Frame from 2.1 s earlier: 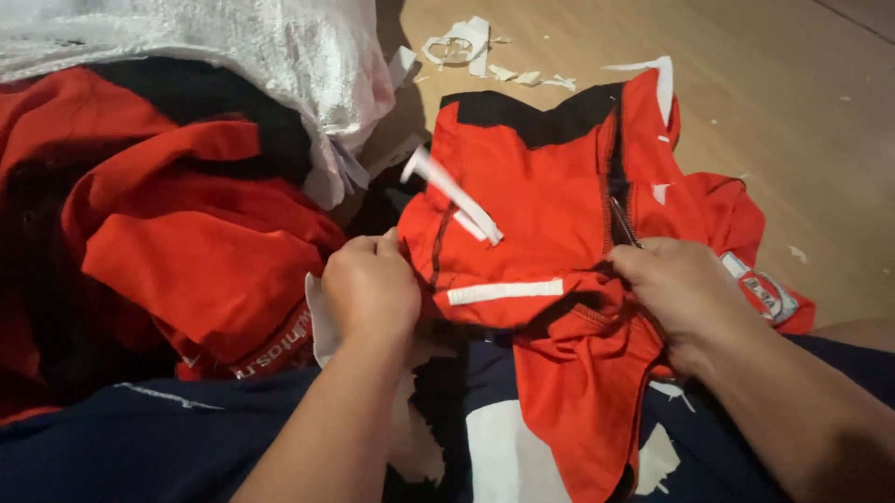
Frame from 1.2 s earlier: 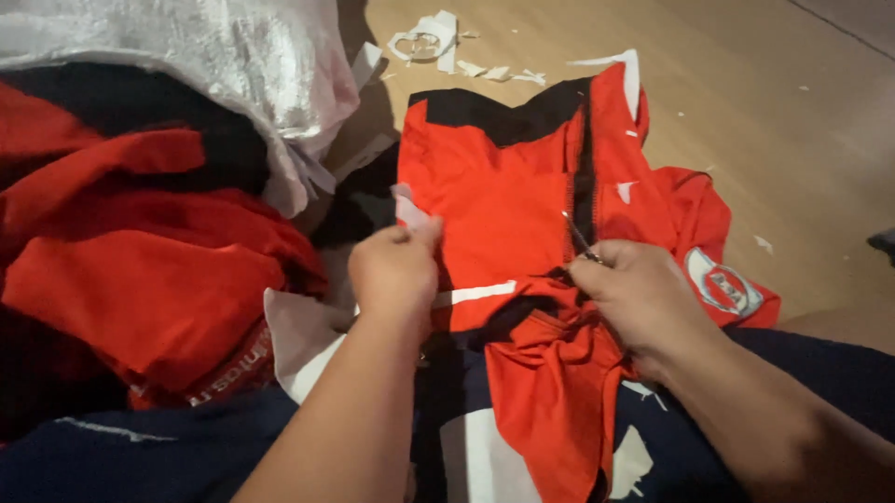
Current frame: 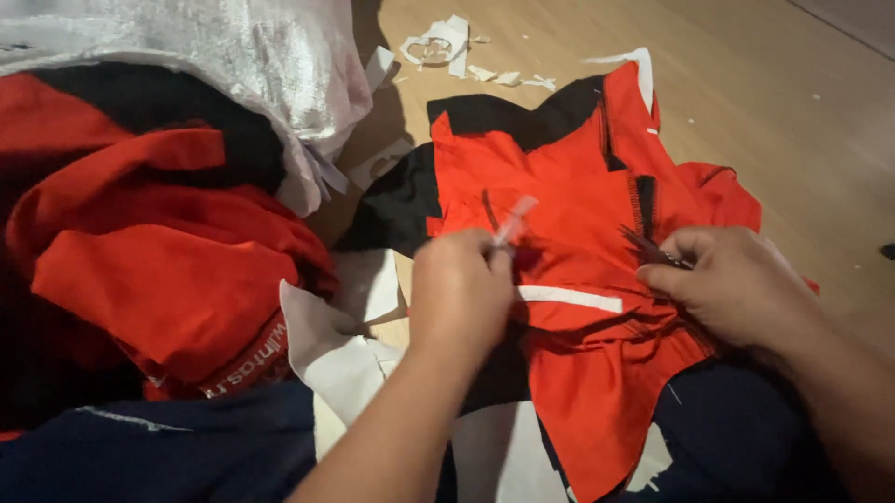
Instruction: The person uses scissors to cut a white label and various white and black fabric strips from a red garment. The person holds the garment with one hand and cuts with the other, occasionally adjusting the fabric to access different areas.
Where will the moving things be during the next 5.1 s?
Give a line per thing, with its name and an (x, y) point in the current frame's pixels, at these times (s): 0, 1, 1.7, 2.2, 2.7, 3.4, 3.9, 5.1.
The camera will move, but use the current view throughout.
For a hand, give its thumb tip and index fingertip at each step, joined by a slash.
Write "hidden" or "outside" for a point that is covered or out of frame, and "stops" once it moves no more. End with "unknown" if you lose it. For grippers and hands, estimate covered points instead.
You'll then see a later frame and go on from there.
red and black garment: (580, 245) (573, 242) (443, 217) (443, 217) (443, 217) (619, 216) (648, 235) (609, 240)
black thread scissors: (657, 251) (524, 235) (650, 77) (705, 15) (715, 62) (693, 184) (683, 215) (628, 241)
short white fabric strip: (512, 224) (467, 199) (583, 88) (627, 63) (624, 134) (803, 188) stops
left hand: (501, 248)/(492, 281) (501, 238)/(503, 224) (629, 113)/(636, 112) (637, 71)/(623, 26) (627, 102)/(596, 74) (608, 246)/(569, 203) (577, 236)/(553, 214) (524, 197)/(509, 194)
right hand: (644, 272)/(664, 293) (504, 252)/(486, 242) (622, 114)/(631, 107) (690, 53)/(686, 52) (661, 103)/(679, 95) (642, 208)/(659, 194) (661, 257)/(663, 240) (599, 262)/(610, 250)

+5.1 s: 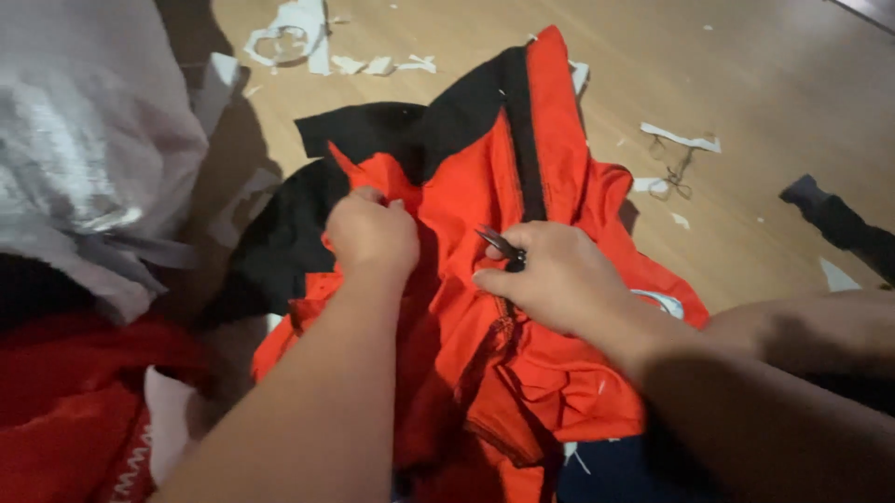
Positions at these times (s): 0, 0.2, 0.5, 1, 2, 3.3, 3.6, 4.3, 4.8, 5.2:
red and black garment: (475, 265) (459, 274) (429, 310) (352, 483) outside (434, 444) (446, 453) outside outside outside
black thread scissors: (506, 250) (513, 221) (521, 169) (457, 188) (459, 248) (630, 194) (595, 214) (614, 192) (573, 213) (546, 258)
left hand: (400, 206)/(386, 204) (411, 196)/(402, 197) (404, 180)/(403, 194) (396, 303)/(392, 240) (348, 330)/(394, 281) (465, 303)/(429, 319) (464, 291)/(426, 260) (411, 271)/(434, 242) (429, 258)/(448, 256) (425, 256)/(445, 254)
right hand: (477, 284)/(492, 260) (481, 253)/(487, 247) (485, 195)/(477, 181) (397, 220)/(391, 206) (400, 265)/(408, 286) (562, 188)/(581, 192) (553, 228)/(549, 234) (544, 184)/(552, 205) (513, 242)/(512, 255) (526, 295)/(521, 210)

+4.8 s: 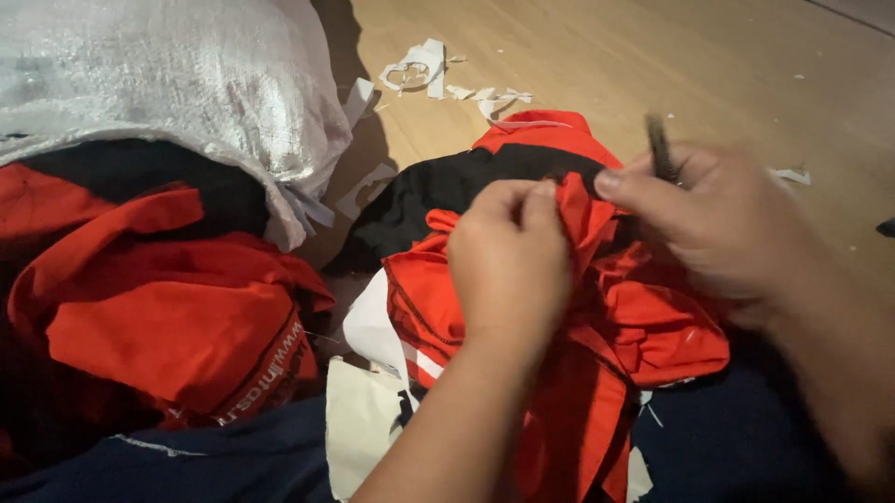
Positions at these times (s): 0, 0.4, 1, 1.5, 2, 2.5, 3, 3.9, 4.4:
black thread scissors: (663, 161) (635, 204) (644, 214) (637, 206) (660, 182) (659, 179) (662, 186) (643, 208) (649, 178)
left hand: (543, 190)/(553, 198) (543, 182)/(555, 189) (561, 196)/(575, 211) (583, 211)/(595, 218) (588, 217)/(587, 199) (589, 189)/(593, 198) (607, 193)/(598, 213) (588, 187)/(592, 223) (577, 187)/(589, 216)
right hand: (610, 184)/(607, 197) (617, 226)/(615, 171) (629, 234)/(629, 218) (628, 218)/(629, 219) (621, 206)/(648, 218) (625, 199)/(637, 217) (624, 200)/(638, 214) (642, 218)/(650, 195) (661, 184)/(653, 205)

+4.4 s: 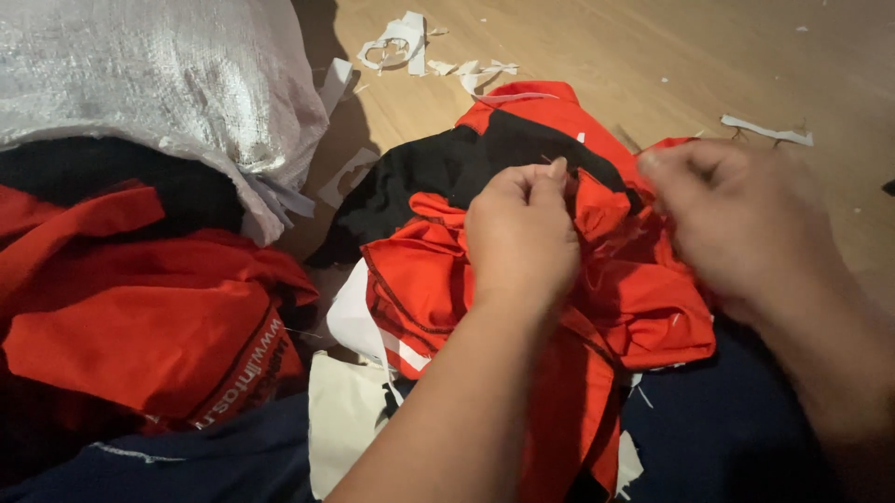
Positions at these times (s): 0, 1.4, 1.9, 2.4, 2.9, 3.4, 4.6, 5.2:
black thread scissors: (636, 151) (672, 171) (672, 153) (672, 136) (644, 133) (666, 128) (773, 105) (672, 122)
left hand: (557, 164)/(571, 195) (582, 180)/(590, 198) (568, 177)/(576, 200) (500, 169)/(526, 180) (511, 180)/(525, 188) (618, 236)/(619, 222) (407, 208)/(412, 192) (395, 201)/(403, 209)
right hand: (648, 156)/(641, 179) (656, 175)/(657, 170) (659, 178)/(658, 203) (620, 158)/(627, 156) (605, 140)/(610, 169) (635, 206)/(636, 167) (720, 118)/(721, 105) (634, 134)/(638, 150)

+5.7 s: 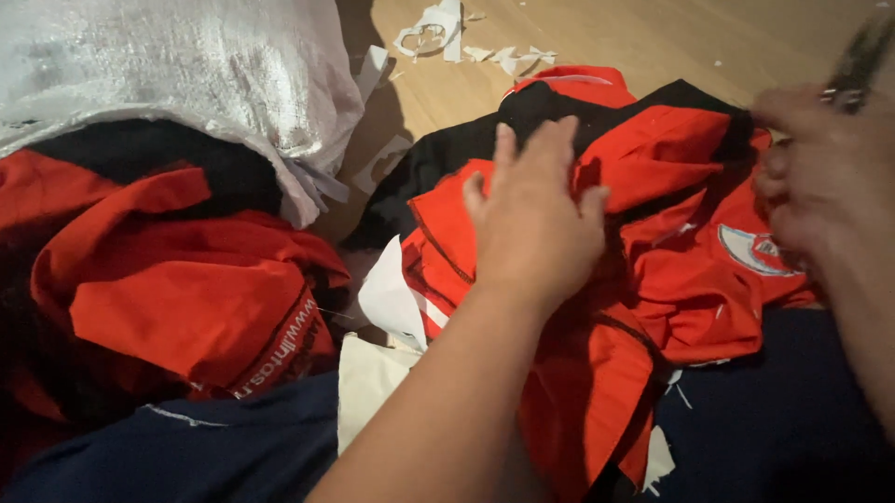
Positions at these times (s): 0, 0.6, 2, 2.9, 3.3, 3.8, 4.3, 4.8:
red and black garment: (594, 251) (589, 254) (589, 240) (600, 239) (587, 251) (571, 238) (571, 249) (567, 249)
black thread scissors: (856, 77) (707, 114) (776, 87) (570, 263) (631, 149) (687, 138) (680, 143) (678, 135)
long curved white fabric strip: (557, 78) (557, 78) (557, 78) (557, 78) (557, 78) (557, 78) (623, 144) (623, 167)
left hand: (598, 191)/(569, 126) (474, 162)/(490, 168) (579, 273)/(599, 277) (514, 201)/(507, 203) (564, 232)/(541, 188) (735, 348)/(719, 328) (719, 356)/(715, 342) (683, 298)/(666, 310)
right hand: (756, 106)/(782, 112) (645, 145)/(650, 139) (684, 124)/(710, 109) (527, 282)/(523, 284) (591, 169)/(586, 151) (623, 164)/(668, 160) (666, 189)/(663, 187) (654, 172)/(680, 198)

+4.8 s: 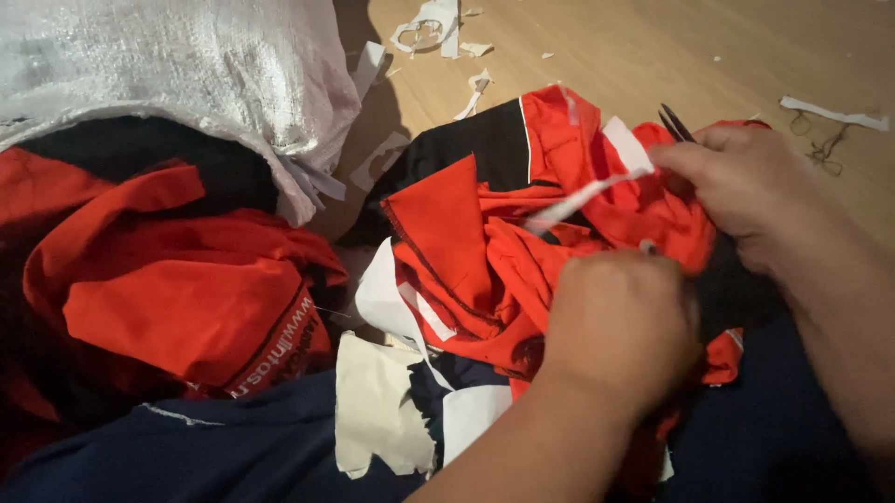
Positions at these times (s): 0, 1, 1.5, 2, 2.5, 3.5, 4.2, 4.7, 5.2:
red and black garment: (566, 245) (573, 233) (578, 228) (522, 168) (524, 180) (508, 187) stops
black thread scissors: (678, 129) (832, 81) (783, 89) (775, 91) (682, 146) (629, 138) (658, 195) (653, 215) (627, 205)
long curved white fabric strip: (622, 161) (769, 81) (767, 95) (764, 111) (762, 128) stops
left hand: (682, 293)/(665, 305) (709, 315)/(653, 296) (645, 267)/(610, 276) (363, 157)/(380, 159) (596, 213)/(558, 185) (602, 183)/(617, 172) (578, 129)/(542, 110) (580, 163)/(576, 181) (559, 176)/(569, 201)
right hand: (654, 166)/(680, 193) (770, 108)/(773, 128) (730, 110)/(739, 112) (725, 110)/(730, 105) (634, 173)/(672, 143) (587, 165)/(588, 152) (653, 159)/(618, 199) (640, 176)/(610, 217) (618, 177)/(591, 209)

